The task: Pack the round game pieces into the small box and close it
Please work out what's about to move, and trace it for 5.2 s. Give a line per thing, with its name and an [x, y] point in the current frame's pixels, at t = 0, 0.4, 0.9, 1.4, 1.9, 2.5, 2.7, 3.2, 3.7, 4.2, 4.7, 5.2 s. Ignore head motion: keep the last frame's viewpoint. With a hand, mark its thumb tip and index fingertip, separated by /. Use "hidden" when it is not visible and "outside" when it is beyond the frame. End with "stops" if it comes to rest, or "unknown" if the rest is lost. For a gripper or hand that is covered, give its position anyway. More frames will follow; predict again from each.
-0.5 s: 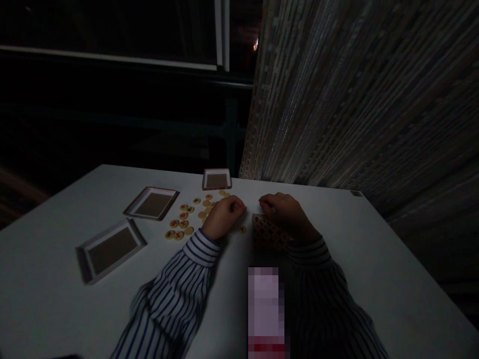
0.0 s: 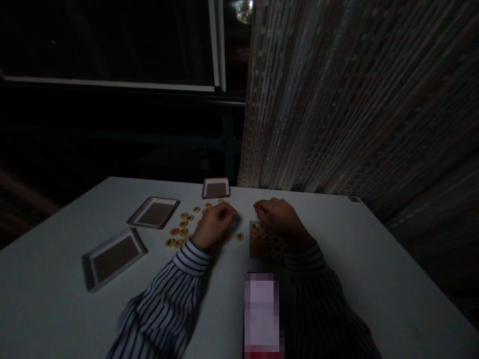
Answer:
round wooden game piece with red character: [183, 224] [183, 224] [183, 223] [183, 221] [183, 220] [183, 219] [183, 220] [183, 219] [187, 217] [191, 217] [197, 218] [210, 210]
left hand: [236, 212]/[236, 214] [219, 214]/[220, 216] [189, 216]/[191, 215] [175, 222]/[174, 216] [184, 223]/[182, 219] [185, 223]/[182, 220] [184, 223]/[182, 219] [184, 220]/[183, 215] [190, 219]/[187, 211] [195, 220]/[189, 212] [201, 221]/[197, 214] [216, 212]/[213, 204]
right hand: [258, 210]/[254, 208] [253, 212]/[250, 213] [250, 215]/[248, 216] [239, 220]/[239, 224] [215, 223]/[219, 226] [206, 229]/[209, 228] [207, 229]/[209, 227] [212, 227]/[213, 225] [225, 226]/[224, 221] [236, 222]/[234, 216] [244, 216]/[243, 209] [250, 212]/[248, 206]

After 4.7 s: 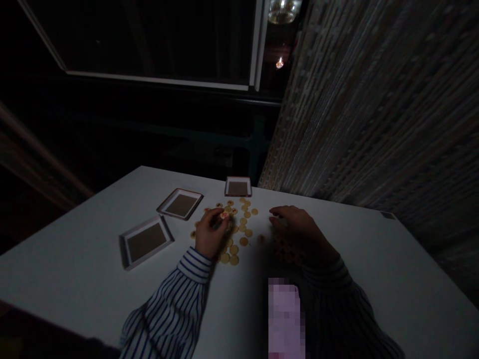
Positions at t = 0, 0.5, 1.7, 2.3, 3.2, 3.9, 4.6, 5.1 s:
round wooden game piece with red character: [224, 214] [238, 208] hidden [278, 210] stops
left hand: [228, 218]/[224, 210] [244, 212]/[240, 203] [278, 207]/[274, 204] [278, 205]/[280, 203] [279, 209]/[280, 209] [279, 208]/[279, 204] [280, 211]/[280, 208] [279, 209]/[279, 208]
right hand: [272, 219]/[270, 212] [279, 216]/[276, 209] [286, 214]/[283, 208] stops

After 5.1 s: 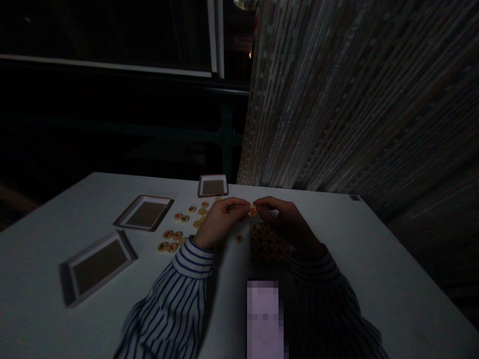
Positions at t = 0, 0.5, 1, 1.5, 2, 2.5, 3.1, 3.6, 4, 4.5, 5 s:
round wooden game piece with red character: [252, 209] [252, 208] [252, 208] [251, 208] [251, 208] [254, 209] [255, 212] [254, 216] [256, 219] [255, 224] [254, 224]
left hand: [251, 208]/[251, 206] [251, 207]/[252, 203] [250, 207]/[252, 205] [250, 206]/[251, 205] [250, 205]/[254, 204] [253, 207]/[253, 205] [254, 212]/[256, 211] [252, 215]/[255, 212] [247, 215]/[251, 211] [246, 217]/[248, 213] [245, 218]/[248, 215]
right hand: [260, 209]/[252, 206] [259, 211]/[252, 204] [259, 211]/[252, 203] [258, 213]/[252, 203] [257, 209]/[250, 204] [255, 215]/[252, 205] [255, 219]/[252, 210] [255, 221]/[254, 212] [257, 221]/[257, 216] [257, 224]/[261, 225] [255, 225]/[260, 225]

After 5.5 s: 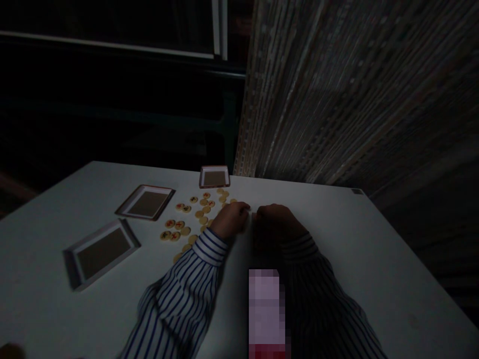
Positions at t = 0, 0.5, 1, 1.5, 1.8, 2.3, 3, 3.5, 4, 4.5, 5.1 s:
left hand: [247, 212]/[251, 208] [247, 211]/[251, 208] [247, 211]/[250, 208] [247, 211]/[250, 208] [247, 212]/[251, 208] [247, 212]/[250, 208] [247, 212]/[250, 209] [247, 211]/[250, 208] [250, 218]/[252, 211] [246, 239]/[247, 230] [252, 246]/[254, 238]
right hand: [258, 217]/[262, 217] [257, 217]/[261, 217] [257, 218]/[261, 219] [257, 216]/[261, 218] [257, 217]/[261, 220] [257, 217]/[261, 220] [257, 217]/[261, 221] [261, 216]/[263, 215] [286, 224]/[283, 220] [291, 246]/[291, 226] [288, 252]/[282, 232]

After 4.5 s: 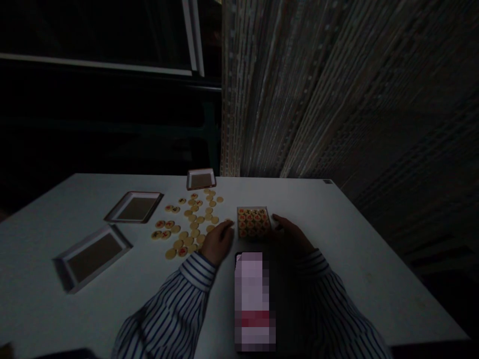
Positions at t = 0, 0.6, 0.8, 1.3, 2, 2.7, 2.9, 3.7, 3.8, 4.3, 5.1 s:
left hand: [232, 229]/[233, 222] [237, 234]/[240, 228] [238, 235]/[242, 229] [238, 236]/[242, 229] [238, 236]/[242, 229] [237, 236]/[241, 228] [237, 237]/[242, 229] [236, 234]/[240, 228] [235, 232]/[238, 226] [205, 223]/[208, 218] [160, 229]/[161, 223]
right hand: [271, 231]/[271, 215] [267, 234]/[263, 219] [268, 234]/[262, 220] [268, 234]/[263, 219] [267, 233]/[263, 219] [267, 233]/[262, 219] [267, 234]/[263, 219] [270, 232]/[269, 218] [271, 230]/[271, 217] [273, 222]/[272, 214] [226, 216]/[224, 212]

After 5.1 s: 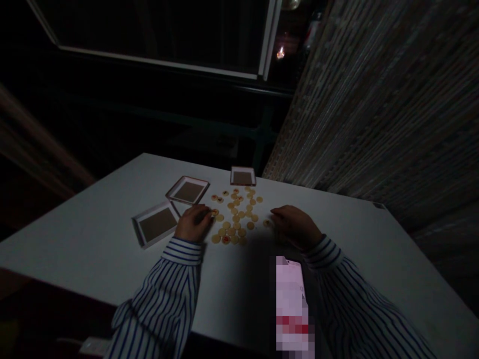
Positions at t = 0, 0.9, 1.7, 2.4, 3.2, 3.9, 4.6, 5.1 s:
round wooden game piece with red character: [212, 214] [214, 214] [211, 216] [214, 215] [224, 215] [244, 214] [265, 219] hidden
left hand: [211, 215]/[210, 209] [214, 224]/[213, 217] [214, 221]/[213, 212] [219, 219]/[215, 211] [228, 220]/[225, 210] [251, 217]/[246, 209] [271, 223]/[268, 213] [278, 234]/[276, 225]
right hand: [274, 218]/[270, 213] [246, 211]/[243, 206] [235, 217]/[232, 214] [241, 217]/[237, 215] [264, 218]/[259, 212] [286, 221]/[280, 215] [305, 228]/[300, 223] [309, 231]/[304, 226]

